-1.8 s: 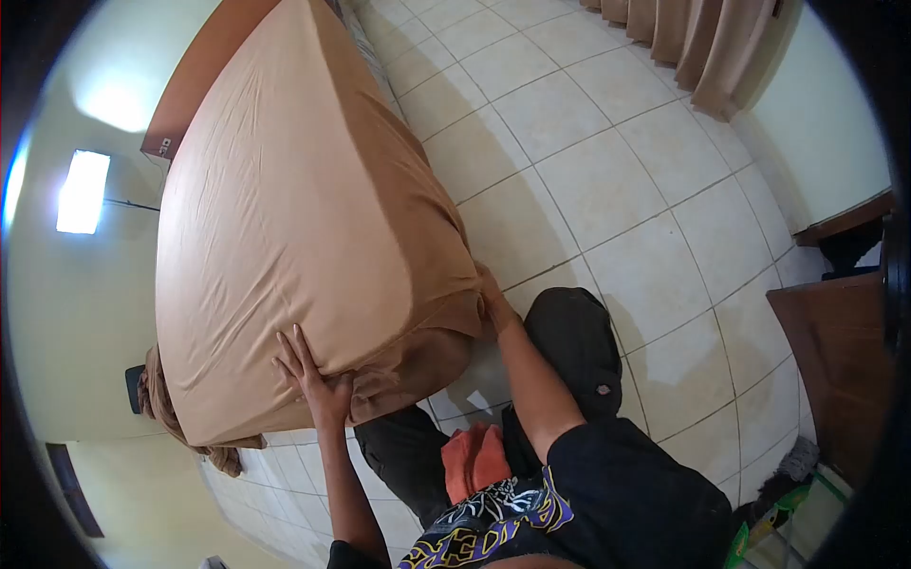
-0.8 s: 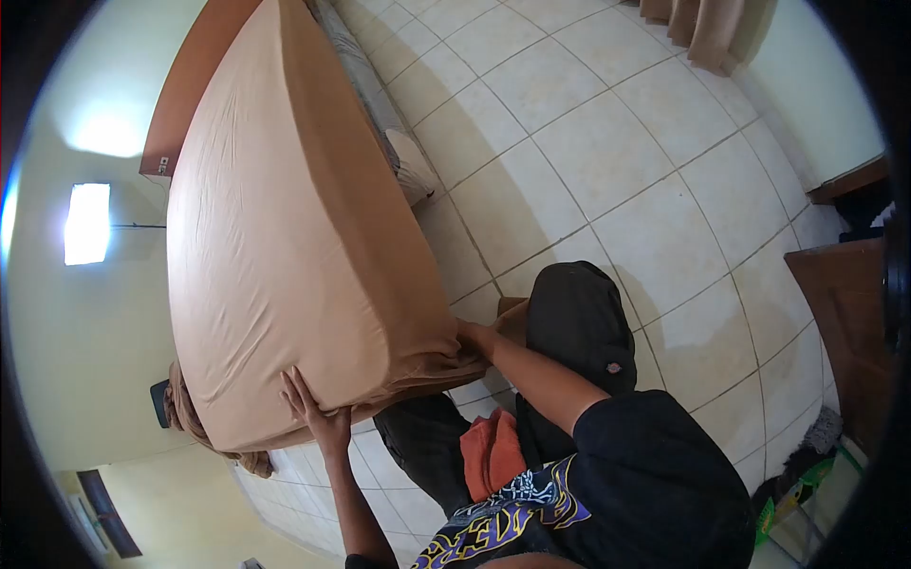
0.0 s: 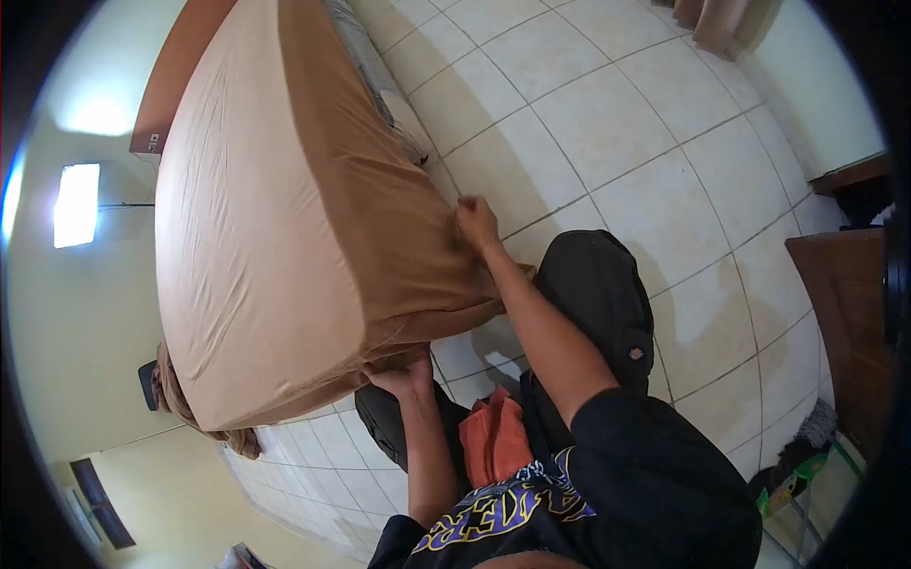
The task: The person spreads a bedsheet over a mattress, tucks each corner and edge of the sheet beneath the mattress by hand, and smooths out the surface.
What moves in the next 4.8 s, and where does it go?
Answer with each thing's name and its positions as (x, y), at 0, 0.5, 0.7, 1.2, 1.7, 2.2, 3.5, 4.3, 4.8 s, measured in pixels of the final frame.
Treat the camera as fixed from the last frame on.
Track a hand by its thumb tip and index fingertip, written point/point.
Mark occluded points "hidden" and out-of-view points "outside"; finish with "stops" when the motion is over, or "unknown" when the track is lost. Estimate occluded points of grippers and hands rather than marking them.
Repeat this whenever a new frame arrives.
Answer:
tan bedsheet: (278, 228) (273, 213) (272, 211) (268, 205) (284, 223) (263, 254) (202, 270) (183, 301) (187, 303)
left hand: (359, 354)/(372, 321) (364, 350)/(378, 318) (357, 354)/(375, 325) (332, 356)/(352, 325) (366, 342)/(389, 313) (425, 375)/(435, 364) (295, 401)/(276, 388) (215, 408)/(207, 397) (210, 415)/(204, 413)
right hand: (446, 202)/(459, 203) (388, 141)/(369, 158) (386, 147)/(371, 158) (358, 173)/(355, 168) (397, 190)/(397, 183) (482, 192)/(486, 177) (248, 267)/(234, 231) (231, 364)/(221, 339) unknown

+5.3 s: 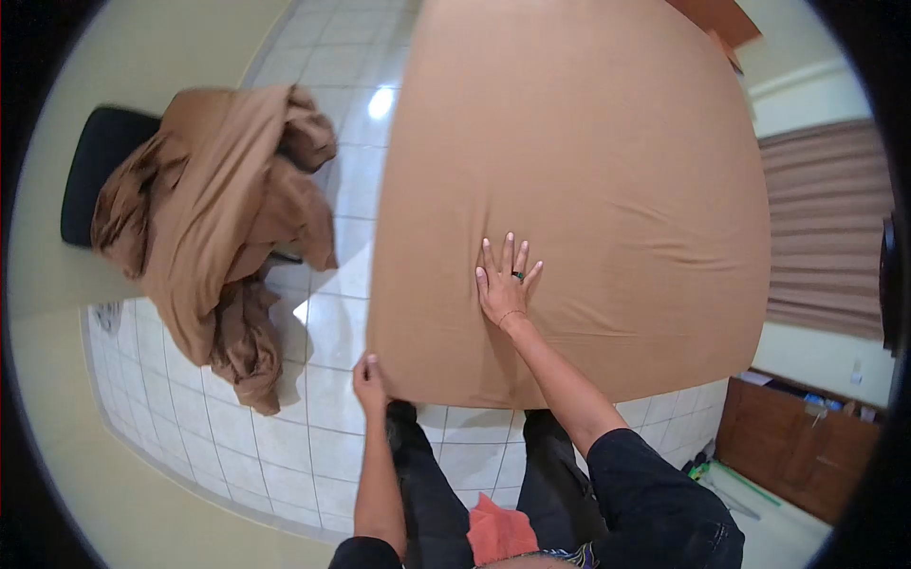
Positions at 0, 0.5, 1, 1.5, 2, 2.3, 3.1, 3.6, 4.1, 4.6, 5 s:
tan bedsheet: (569, 199) (476, 190) (457, 213) (469, 189) (483, 167) (501, 161) (552, 122) (543, 104) (557, 97) (551, 51) (542, 37)
left hand: (372, 359)/(369, 356) (380, 383)/(378, 381) (372, 332)/(385, 331) (388, 354)/(409, 350) (401, 340)/(423, 337) (418, 345)/(437, 346) (328, 321)/(338, 319) (239, 386)/(247, 385) (286, 248)/(296, 251) (390, 114)/(396, 125) (416, 103)/(418, 116)
right hand: (479, 273)/(487, 244) (361, 301)/(360, 266) (378, 313)/(394, 296) (406, 283)/(417, 268) (439, 270)/(447, 253) (430, 264)/(436, 257) (407, 386)/(407, 376) (406, 331)/(403, 314) (426, 205)/(430, 198) (429, 137)/(436, 131) (434, 81)/(440, 83)

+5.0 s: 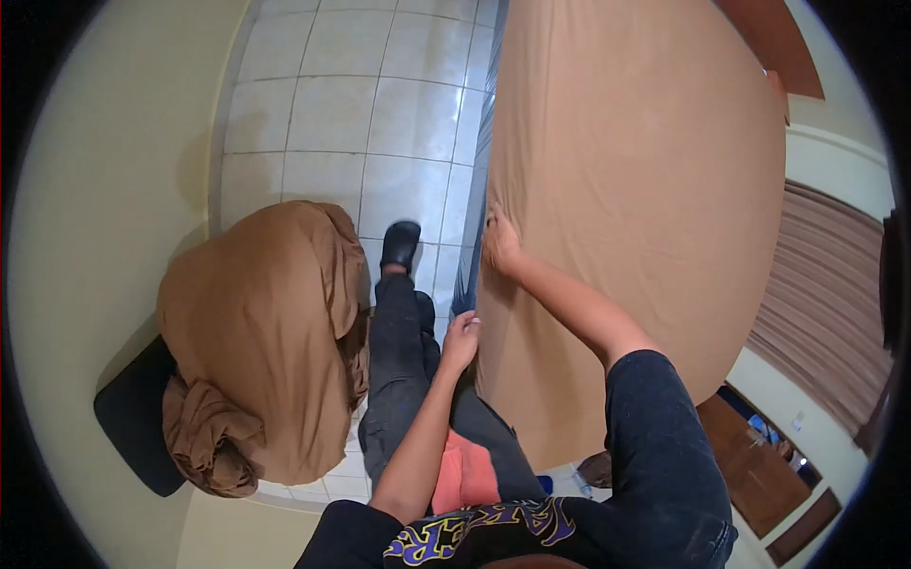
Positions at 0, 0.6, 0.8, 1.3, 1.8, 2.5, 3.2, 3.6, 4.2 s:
tan bedsheet: (626, 206) (607, 132) (609, 94) (627, 82) (608, 30) (607, 27) (634, 79) (651, 107) (652, 182)
left hand: (476, 318)/(473, 313) (485, 256)/(484, 270) (489, 241)/(481, 248) (520, 134)/(503, 143) (512, 129)/(496, 140) (525, 99)/(507, 114) (522, 133)/(505, 142) (557, 187)/(517, 152) (524, 311)/(495, 278)
right hand: (488, 254)/(491, 241) (493, 213)/(498, 210) (488, 158)/(489, 156) (502, 86)/(504, 81) (498, 78)/(502, 79) outside unknown

